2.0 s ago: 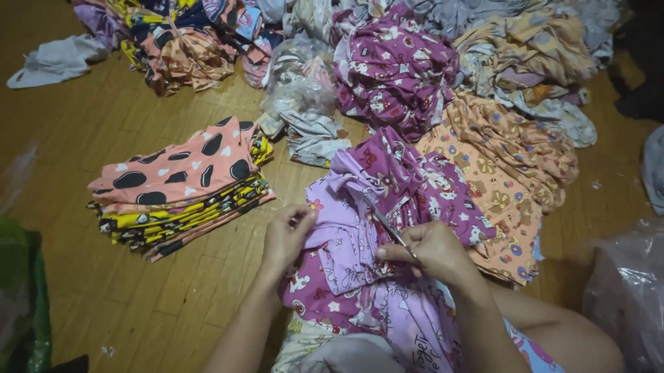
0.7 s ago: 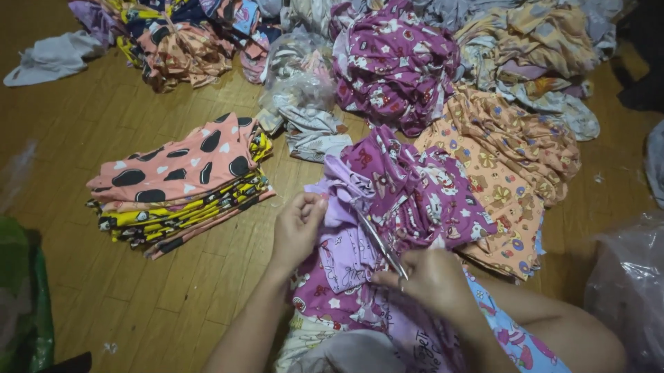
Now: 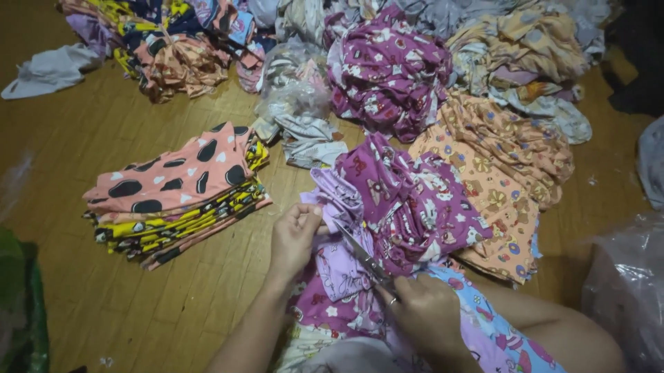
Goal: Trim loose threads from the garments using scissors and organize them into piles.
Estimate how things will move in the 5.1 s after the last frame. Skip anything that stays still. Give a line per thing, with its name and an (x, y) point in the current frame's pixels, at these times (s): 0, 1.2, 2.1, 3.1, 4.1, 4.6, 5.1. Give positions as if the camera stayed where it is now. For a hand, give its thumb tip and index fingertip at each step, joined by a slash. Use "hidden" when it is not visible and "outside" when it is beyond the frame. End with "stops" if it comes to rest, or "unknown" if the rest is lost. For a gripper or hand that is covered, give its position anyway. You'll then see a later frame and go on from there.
metal scissors: (370, 264) (373, 252) (370, 283) (372, 244) (371, 243) stops
lilac flower-print garments: (340, 233) (337, 230) (340, 230) (332, 233) (329, 230) stops
left hand: (321, 210)/(322, 214) (319, 217)/(318, 220) (319, 204)/(321, 208) (298, 240)/(296, 240) (290, 243)/(282, 229) (291, 250)/(290, 257) (286, 229)/(287, 231)
right hand: (375, 290)/(402, 295) (368, 282)/(401, 283) (376, 316)/(408, 317) (362, 269)/(408, 272) (360, 269)/(401, 273) (358, 267)/(403, 268) (357, 267)/(400, 272)

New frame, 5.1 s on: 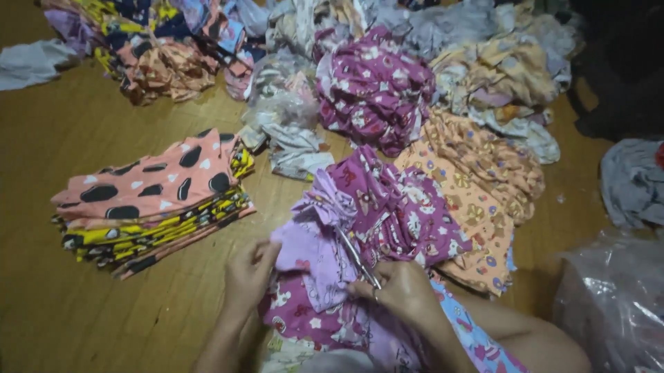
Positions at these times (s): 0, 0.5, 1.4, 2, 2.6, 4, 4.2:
metal scissors: (358, 261) (374, 278) (363, 271) (364, 237) (379, 275) (412, 220) (412, 220)
lilac flower-print garments: (320, 245) (327, 235) (325, 237) (325, 233) (319, 239) (300, 231) (300, 231)
magenta cartoon-print garments: (395, 209) (395, 209) (395, 209) (395, 209) (395, 209) (382, 213) (383, 213)
left hand: (277, 246)/(277, 247) (317, 219)/(310, 202) (335, 190)/(347, 182) (298, 215)/(302, 217) (278, 200)/(277, 197) (380, 202)/(379, 201) (380, 203)/(379, 203)
right hand: (348, 286)/(392, 292) (375, 308)/(413, 315) (354, 295)/(388, 285) (353, 265)/(400, 269) (369, 307)/(420, 306) (424, 240)/(445, 245) (419, 242)/(439, 239)

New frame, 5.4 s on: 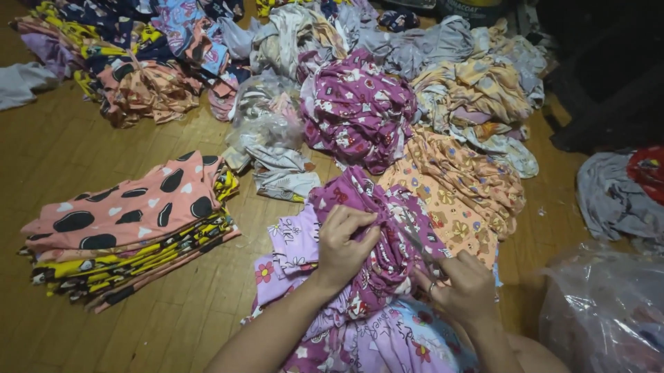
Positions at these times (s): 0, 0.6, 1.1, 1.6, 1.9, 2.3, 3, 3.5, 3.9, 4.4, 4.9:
metal scissors: (417, 247) (399, 236) (400, 236) (400, 232) (407, 239) (398, 237) (401, 237) (465, 249) (452, 272) (448, 282) (452, 286)
lilac flower-print garments: (294, 255) (294, 255) (294, 255) (294, 255) (294, 255) (294, 255) (294, 255) (294, 255) (294, 255) (310, 307) (304, 293)
magenta cartoon-print garments: (379, 237) (379, 238) (380, 239) (379, 238) (379, 238) (379, 239) (379, 239) (371, 239) (350, 242) (354, 241) (357, 231)
left hand: (376, 224)/(375, 219) (373, 224)/(375, 224) (373, 224)/(373, 228) (376, 224)/(376, 220) (378, 223)/(379, 219) (375, 223)/(375, 220) (376, 225)/(374, 223) (314, 238)/(311, 235) (239, 240)/(240, 238) (274, 218)/(275, 221) (300, 206)/(293, 198)
right hand: (412, 273)/(433, 266) (412, 255)/(429, 256) (432, 256)/(428, 256) (407, 263)/(428, 266) (410, 258)/(429, 266) (413, 258)/(427, 265) (430, 256)/(429, 262) (442, 262)/(462, 278) (434, 286)/(458, 287) (455, 259)/(455, 255) (331, 306)/(339, 233)

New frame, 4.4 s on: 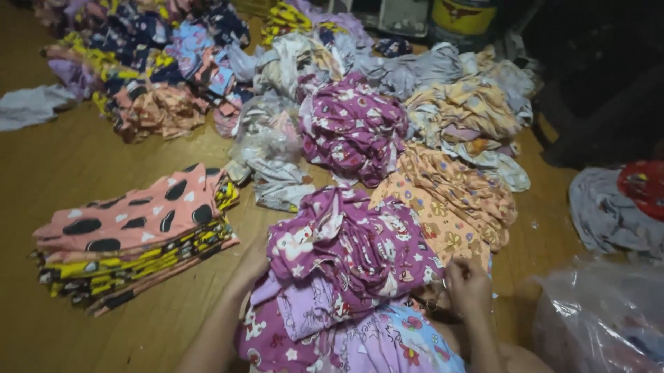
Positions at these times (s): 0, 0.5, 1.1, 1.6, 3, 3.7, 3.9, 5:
metal scissors: (444, 287) (444, 285) (444, 285) (444, 285) (444, 264) (435, 255) (446, 244) (340, 278)
lilac flower-print garments: (309, 304) (304, 289) (307, 269) (327, 252) (339, 235) (314, 231) stops
magenta cartoon-print garments: (353, 246) (355, 236) (349, 222) (363, 216) hidden hidden hidden hidden
left hand: (277, 223)/(278, 226) (302, 211)/(295, 205) (305, 193)/(306, 193) (326, 193)/(328, 198) (364, 207)/(370, 197) (309, 258)/(312, 254) (313, 252)/(309, 239) (321, 251)/(327, 243)
right hand: (451, 264)/(451, 260) (330, 307)/(337, 236) (321, 281)/(341, 211) (332, 272)/(349, 233) (443, 266)/(446, 264) (432, 281)/(439, 276) (445, 246)/(444, 245) (332, 261)/(329, 264)

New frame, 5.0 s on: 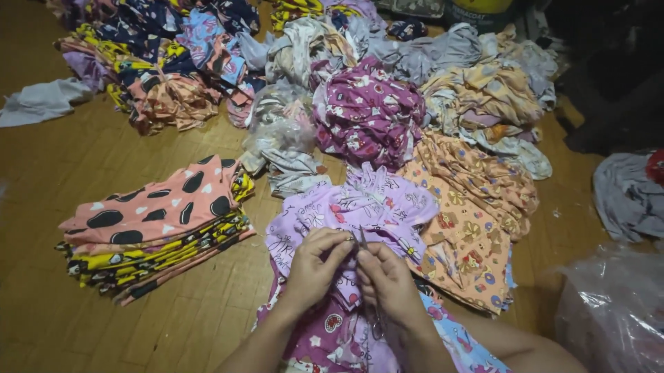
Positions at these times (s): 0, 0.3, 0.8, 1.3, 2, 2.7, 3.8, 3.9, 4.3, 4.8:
metal scissors: (367, 271) (369, 267) hidden hidden hidden hidden (379, 275) (382, 269) (369, 274) (354, 279)
lilac flower-print garments: (349, 226) (349, 226) (359, 229) (339, 236) (354, 227) (353, 229) (350, 233) (351, 232) (365, 225) (347, 237)
left hand: (350, 245)/(355, 237) (351, 247)/(356, 237) (360, 223)/(363, 217) (309, 280)/(307, 288) (286, 231)/(297, 229) (314, 234)/(305, 256) (320, 237)/(321, 253) (321, 235)/(319, 253) (340, 203)/(338, 202) (299, 270)/(298, 271)
right hand: (361, 254)/(358, 258) (366, 251)/(365, 262) (367, 237)/(374, 246) (368, 244)/(361, 257) (344, 290)/(339, 291) (356, 286)/(352, 283) (375, 283)/(367, 292) (375, 280)/(371, 291) (320, 264)/(328, 231) (358, 213)/(356, 202)

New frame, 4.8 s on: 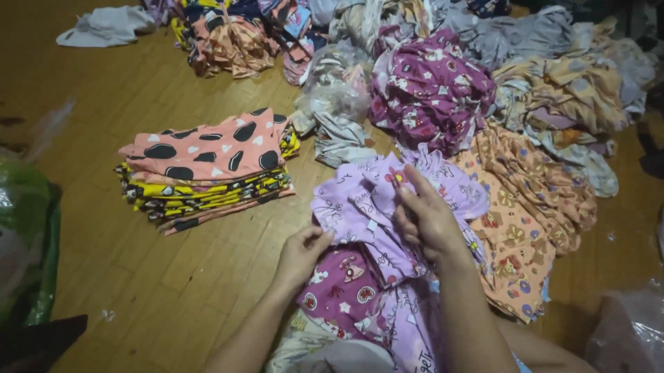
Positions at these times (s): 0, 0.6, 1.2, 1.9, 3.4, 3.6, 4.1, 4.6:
metal scissors: (389, 255) (369, 257) (378, 254) hidden (365, 251) (364, 248) hidden hidden
lilac flower-print garments: (389, 212) (408, 210) (412, 212) (411, 210) (414, 211) (415, 212) (417, 209) (412, 206)
left hand: (333, 234)/(331, 236) (344, 220)/(346, 224) (349, 224)/(349, 228) (353, 223)/(355, 227) (339, 219)/(339, 228) (341, 223)/(345, 230) (346, 208)/(349, 215) (334, 237)/(331, 247)
right hand: (409, 190)/(407, 178) (367, 267)/(364, 263) (372, 262)/(368, 257) (395, 260)/(383, 271) (362, 257)/(357, 255) (362, 254)/(356, 253) (374, 257)/(369, 261) (368, 215)/(388, 178)

